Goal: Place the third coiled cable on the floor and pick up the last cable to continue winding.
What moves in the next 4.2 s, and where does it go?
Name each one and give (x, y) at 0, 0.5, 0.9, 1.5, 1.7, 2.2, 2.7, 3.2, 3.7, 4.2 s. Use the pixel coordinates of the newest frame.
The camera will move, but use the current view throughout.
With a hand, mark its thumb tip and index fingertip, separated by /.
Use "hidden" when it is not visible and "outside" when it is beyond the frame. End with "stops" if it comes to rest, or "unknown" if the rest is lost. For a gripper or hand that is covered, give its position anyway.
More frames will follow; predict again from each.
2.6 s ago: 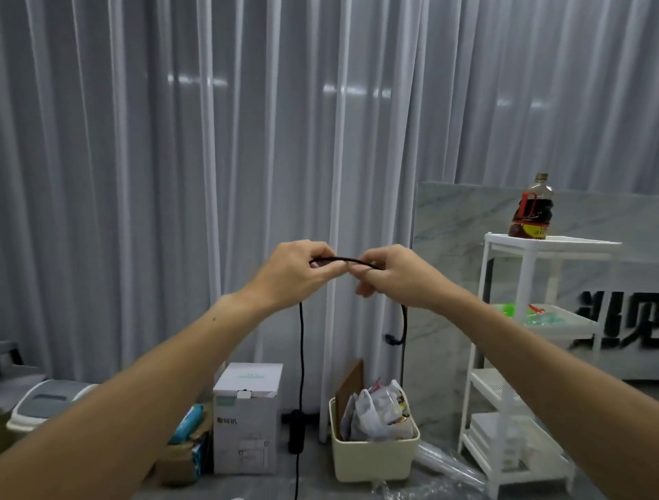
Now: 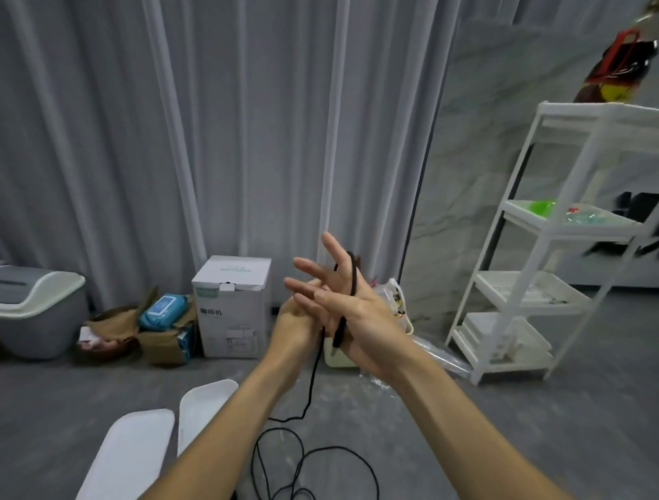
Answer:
long black USB cable: (341, 325) (354, 395) (359, 390) (358, 400) (351, 411) (347, 407) (349, 419) (354, 412) (364, 395) (357, 434)
left hand: (328, 297)/(347, 292) (326, 371)/(333, 367) (341, 370)/(356, 365) (354, 399)/(348, 416) (341, 384)/(327, 409) (340, 361)/(329, 383) (320, 349)/(335, 370) (322, 370)/(346, 378) (335, 386)/(357, 411) (327, 377)/(332, 423)
right hand: (314, 295)/(317, 239) (328, 365)/(333, 317) (353, 340)/(347, 315) (357, 371)/(354, 338) (349, 390)/(333, 382) (335, 371)/(306, 408) (329, 396)/(302, 405) (332, 382)/(323, 356) (364, 362)/(378, 335) (334, 402)/(323, 390)

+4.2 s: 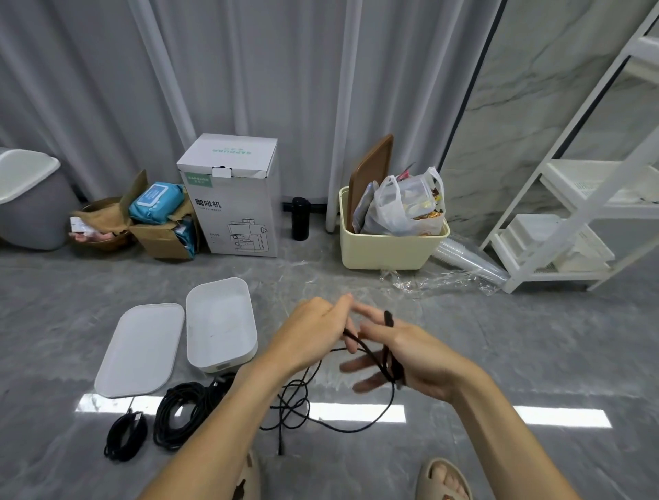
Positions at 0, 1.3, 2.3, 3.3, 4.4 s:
long black USB cable: (388, 363) (394, 311) (378, 348) (400, 322) (403, 348)
left hand: (349, 290)/(354, 348) (361, 277)/(406, 298) (344, 273)/(348, 334) (361, 277)/(405, 274) (352, 266)/(359, 305)
right hand: (357, 322)/(343, 304) (391, 262)/(383, 227) (352, 308)/(348, 342) (380, 272)/(361, 248) (368, 308)/(347, 324)

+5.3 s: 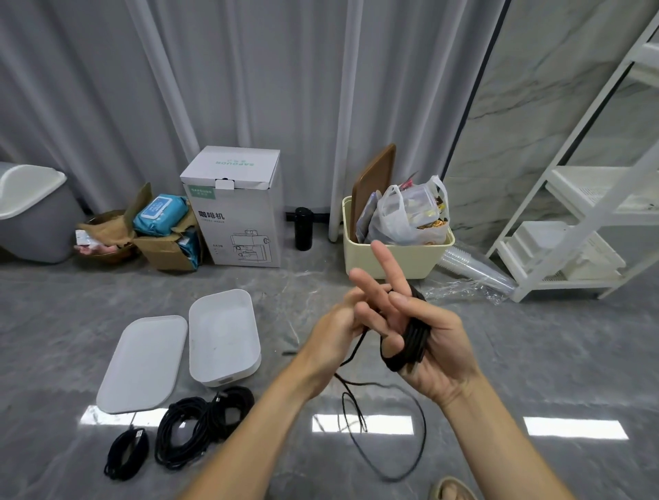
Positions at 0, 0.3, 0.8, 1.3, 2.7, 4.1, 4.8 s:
long black USB cable: (410, 342) (410, 325) (422, 309) (394, 344) (420, 306) (413, 314) (424, 309)
left hand: (374, 295)/(406, 289) (372, 290)/(405, 296) (364, 300)/(401, 336) (355, 289)/(373, 335) (391, 332)/(397, 350) (367, 299)/(370, 302) (377, 288)/(379, 323)
right hand: (374, 299)/(356, 254) (389, 299)/(396, 229) (411, 267)/(443, 220) (371, 304)/(359, 330) (412, 262)/(436, 222) (393, 275)/(383, 306) (413, 262)/(405, 288)

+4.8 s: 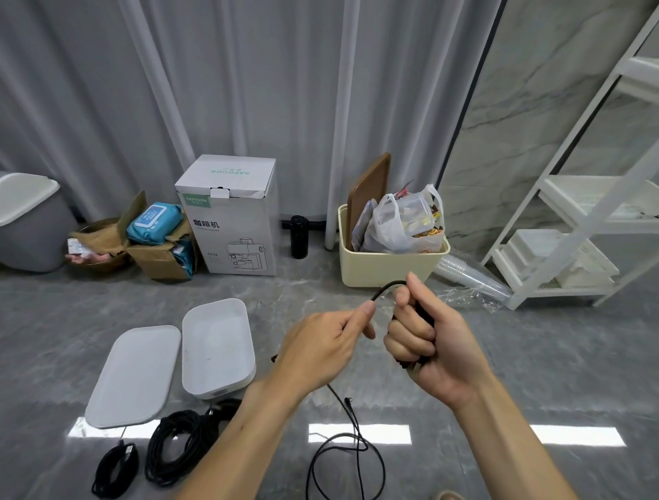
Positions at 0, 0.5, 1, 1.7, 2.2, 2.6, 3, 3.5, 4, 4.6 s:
long black USB cable: (420, 322) (377, 350) (375, 371) (379, 356) (374, 359) (382, 338) (390, 333) (367, 356) (364, 366) (366, 367)
left hand: (372, 300)/(374, 335) (386, 299)/(417, 301) (377, 296)/(402, 309) (382, 300)/(408, 295) (379, 300)/(404, 300) (409, 340)/(393, 335) (393, 346)/(381, 345) (374, 310)/(391, 294) (375, 330)/(400, 311) (372, 309)/(401, 293)
right hand: (409, 274)/(401, 301) (377, 296)/(344, 308) (378, 289)/(351, 319) (385, 285)/(353, 305) (390, 288)/(351, 285) (404, 282)/(377, 270) (406, 283)/(383, 271) (372, 295)/(337, 291) (372, 307)/(336, 318) (371, 289)/(324, 288)

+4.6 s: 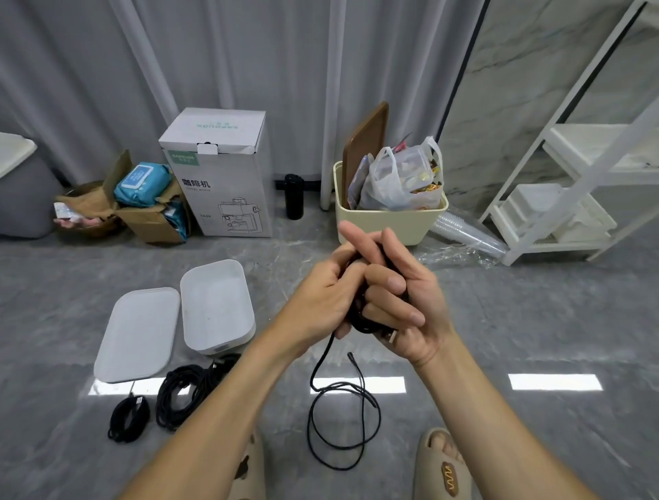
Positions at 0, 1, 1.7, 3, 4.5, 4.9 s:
long black USB cable: (360, 312) (370, 322) (404, 281) (367, 319) (412, 273) (384, 311)
left hand: (367, 255)/(396, 238) (368, 249)/(398, 271) (362, 301)/(379, 335) (350, 244)/(379, 268) (329, 246)/(378, 294) (334, 247)/(356, 296)
right hand: (366, 235)/(317, 235) (367, 242)/(321, 234) (429, 227)/(406, 211) (342, 279)/(296, 268) (403, 229)/(421, 189) (348, 274)/(337, 254)

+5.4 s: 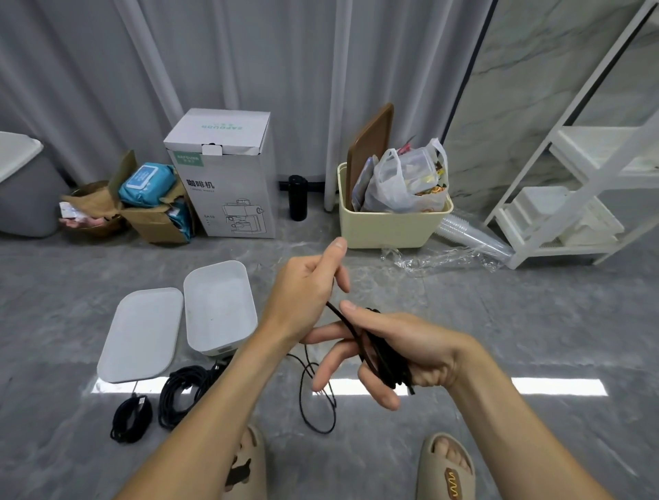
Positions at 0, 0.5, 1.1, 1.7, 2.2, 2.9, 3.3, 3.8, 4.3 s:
long black USB cable: (386, 357) (376, 333) (381, 313) (394, 315) (386, 314) (411, 282) (391, 298) (375, 326) (367, 314)
left hand: (344, 236)/(344, 294) (350, 237)/(340, 290) (343, 253)/(382, 248) (369, 266)/(390, 277) (361, 276)/(377, 283) (349, 271)/(376, 314) (355, 262)/(355, 307) (354, 250)/(329, 297) (359, 260)/(383, 271)
right hand: (339, 305)/(300, 345) (338, 352)/(298, 348) (355, 270)/(319, 241) (375, 254)/(315, 271) (355, 283)/(300, 268) (398, 248)/(402, 207) (356, 276)/(343, 261) (345, 269)/(310, 341) (349, 268)/(302, 305)

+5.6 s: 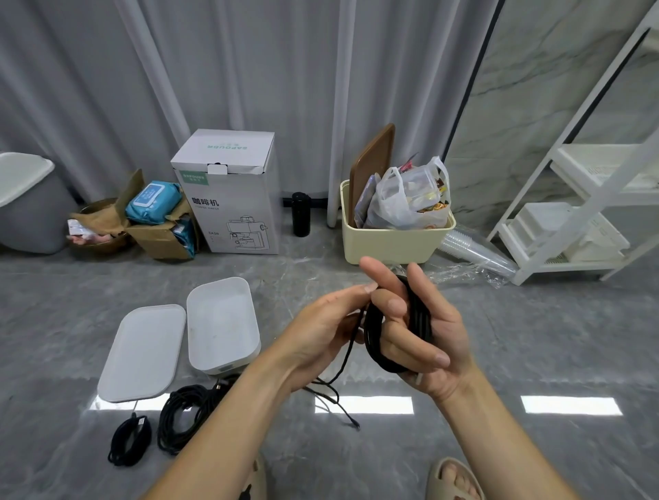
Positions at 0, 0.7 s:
left hand: (376, 284)/(396, 312) (380, 279)/(403, 300)
right hand: (388, 266)/(337, 263) (398, 258)/(349, 247)

